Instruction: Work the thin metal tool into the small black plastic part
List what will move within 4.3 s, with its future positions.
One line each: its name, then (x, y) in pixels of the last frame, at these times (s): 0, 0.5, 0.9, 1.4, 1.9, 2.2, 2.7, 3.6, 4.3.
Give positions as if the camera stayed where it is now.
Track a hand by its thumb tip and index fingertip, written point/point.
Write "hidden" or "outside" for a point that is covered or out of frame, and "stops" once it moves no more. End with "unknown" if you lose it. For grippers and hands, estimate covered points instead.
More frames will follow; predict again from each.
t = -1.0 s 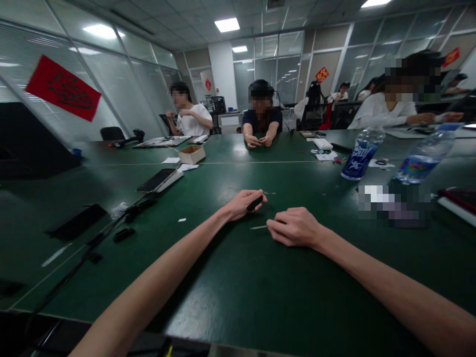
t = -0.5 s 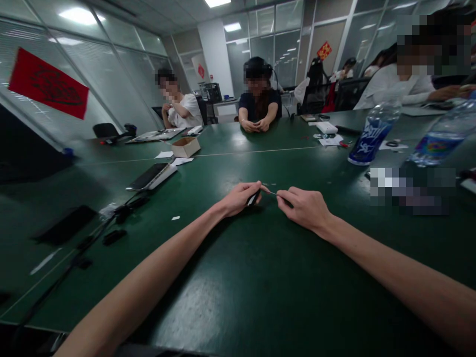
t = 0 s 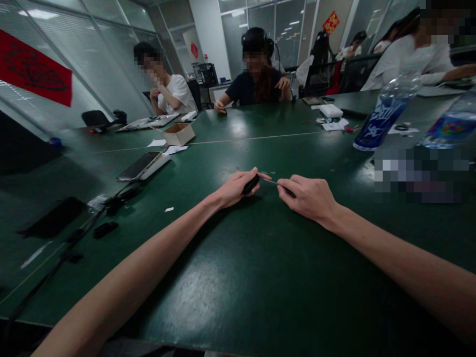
small black plastic part: (251, 184) (251, 186) (252, 183) (251, 184) (253, 184) (257, 191) (255, 197) hidden hidden
thin metal tool: (277, 183) (274, 180) (273, 183) (272, 183) (273, 184) (276, 190) (280, 196) (274, 183) (272, 186)
left hand: (258, 168)/(272, 179) (260, 169)/(264, 179) (257, 165)/(262, 182) (257, 165)/(262, 184) (260, 169)/(261, 188) (266, 174)/(263, 192) (273, 183)/(262, 199) (261, 168)/(262, 184) (259, 173)/(260, 190)
right hand: (283, 189)/(280, 185) (282, 189)/(279, 180) (280, 192)/(277, 182) (279, 191)/(276, 184) (280, 192)/(276, 186) (283, 196)/(281, 192) (289, 201)/(284, 198) (277, 190)/(276, 187) (278, 196)/(277, 192)

